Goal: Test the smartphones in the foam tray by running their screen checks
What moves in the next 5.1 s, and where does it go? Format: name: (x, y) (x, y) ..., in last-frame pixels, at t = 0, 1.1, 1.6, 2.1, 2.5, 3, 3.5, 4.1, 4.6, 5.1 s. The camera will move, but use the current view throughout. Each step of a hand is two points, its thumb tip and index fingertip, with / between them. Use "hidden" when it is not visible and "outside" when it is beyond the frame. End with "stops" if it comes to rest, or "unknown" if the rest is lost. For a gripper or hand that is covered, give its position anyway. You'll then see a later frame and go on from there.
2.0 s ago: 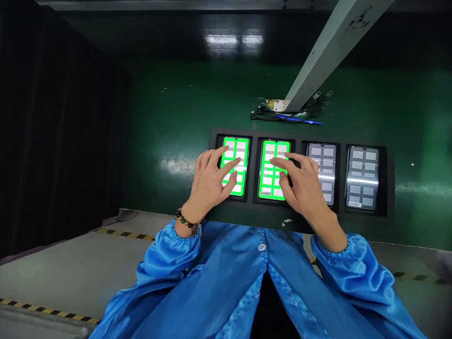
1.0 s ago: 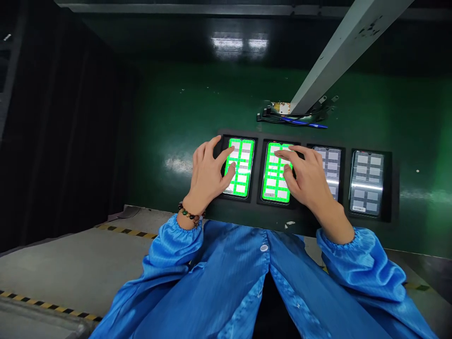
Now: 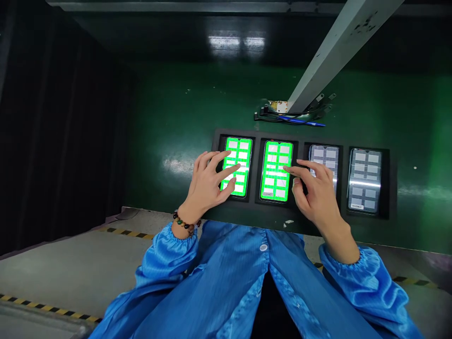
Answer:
left hand: (233, 177)/(240, 168) (252, 166)/(257, 151) (266, 162)/(279, 152) (259, 190)/(270, 182) (257, 207)/(264, 203) (261, 213)/(272, 210) (277, 216)/(288, 211) (278, 193)/(293, 186) (288, 171)/(300, 160) (279, 159)/(288, 150)
right hand: (298, 182)/(284, 168) (348, 178)/(350, 160) (320, 170)/(311, 154) (315, 203)/(306, 189) (315, 222)/(301, 212) (329, 226)/(318, 215) (340, 228)/(330, 215) (343, 204)/(331, 189) (350, 178)/(338, 163) (331, 168)/(318, 154)

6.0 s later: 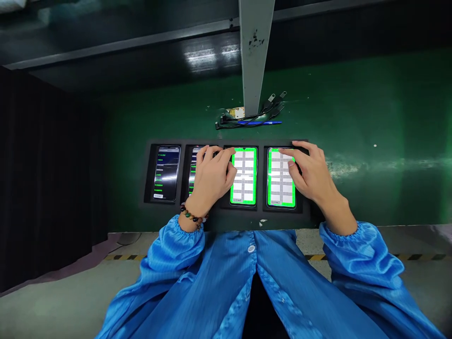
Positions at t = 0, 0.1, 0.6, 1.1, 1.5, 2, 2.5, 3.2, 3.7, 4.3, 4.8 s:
left hand: (229, 163)/(237, 154) (230, 163)/(238, 154) (233, 163)/(243, 153) (235, 176)/(248, 166) (234, 198)/(247, 189) (234, 215)/(246, 209) (227, 203)/(239, 200) (234, 205)/(245, 202) (230, 201)/(241, 198) (229, 195)/(239, 189) (247, 197)/(257, 191)
right hand: (290, 163)/(278, 152) (288, 163)/(276, 152) (291, 162)/(279, 152) (292, 175)/(280, 163) (295, 195)/(281, 182) (297, 216)/(281, 206) (290, 208)/(274, 194) (289, 218)/(271, 209) (303, 205)/(287, 192) (294, 197)/(282, 185) (306, 198)/(293, 185)

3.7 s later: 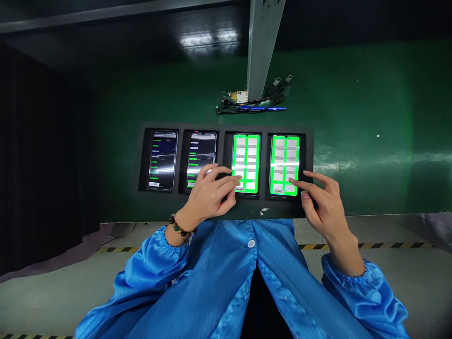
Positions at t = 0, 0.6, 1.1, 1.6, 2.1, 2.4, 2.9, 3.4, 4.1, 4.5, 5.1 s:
black foam tray: (225, 163) (225, 163) (225, 163) (225, 163) (225, 163) (225, 163) (225, 163) (225, 163) (234, 156) (244, 151) (244, 151)
left hand: (232, 190)/(243, 187) (230, 183)/(241, 178) (249, 185)/(260, 179) (237, 178)/(244, 169) (235, 173)/(242, 163) (243, 174)/(250, 163) (234, 162)/(242, 153) (252, 160)/(262, 152) (153, 153)/(146, 145) (166, 148)/(170, 142) (209, 153)/(217, 145)
right hand: (305, 194)/(291, 180) (297, 186)/(285, 173) (309, 186)/(296, 174) (288, 178)/(274, 165) (299, 172)/(285, 160) (296, 171)/(281, 159) (296, 160)/(285, 149) (320, 161)/(314, 145) (317, 150)/(323, 130) (325, 145)/(313, 137) (306, 147)/(293, 137)

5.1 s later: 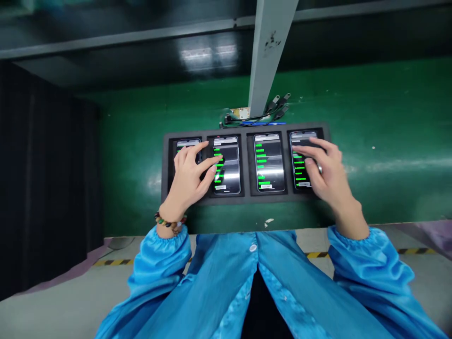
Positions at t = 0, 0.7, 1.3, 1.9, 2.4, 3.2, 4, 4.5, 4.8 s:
left hand: (215, 168)/(222, 159) (256, 162)/(261, 153) (258, 164)/(264, 158) (257, 166)/(264, 161) (207, 164)/(215, 156) (176, 168)/(182, 157) (180, 166)/(166, 149) stops
right hand: (307, 161)/(294, 151) (320, 165)/(310, 152) (319, 165)/(313, 148) (327, 171)/(314, 159) (286, 182)/(271, 168) (242, 176)/(226, 167) (270, 179)/(257, 170) (274, 180)/(263, 171) (277, 180)/(266, 171)

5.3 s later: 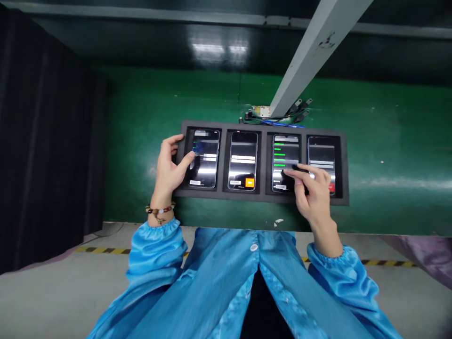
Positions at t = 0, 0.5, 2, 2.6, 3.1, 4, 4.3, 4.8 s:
smartphone: (243, 161) (243, 161) (243, 161) (243, 161) (243, 161) (243, 161) (243, 161) (253, 167)
left hand: (193, 154)/(183, 137) (195, 156)/(187, 139) (198, 136)/(197, 133) (198, 134)/(197, 132) (208, 136)/(204, 135) (209, 130)/(202, 134) (255, 161)/(249, 143) (256, 146)/(257, 133)
right hand: (300, 180)/(288, 173) (325, 174)/(314, 163) (331, 151)/(329, 140) (334, 153)/(325, 142) (325, 141)/(320, 139) (277, 155)/(276, 138) (273, 153)/(275, 133) (277, 152)/(277, 138)

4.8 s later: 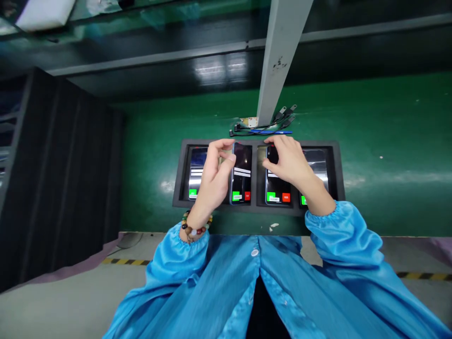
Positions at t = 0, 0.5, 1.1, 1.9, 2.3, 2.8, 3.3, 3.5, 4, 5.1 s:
left hand: (235, 156)/(237, 144) (225, 167)/(225, 153) (187, 181)/(178, 169) (190, 168)/(185, 156) (224, 175)/(226, 163) (210, 168)/(216, 160) (188, 173)/(196, 167) (187, 171)/(196, 165) (193, 169)/(185, 155) (214, 163)/(200, 140)
right hand: (266, 158)/(264, 145) (321, 200)/(312, 189) (241, 210)/(223, 197) (334, 191)/(320, 181) (330, 196)/(318, 186) (295, 192)/(281, 182) (253, 182)/(240, 170) (254, 186)/(239, 176) (257, 187)/(241, 179) (323, 161)/(323, 152)

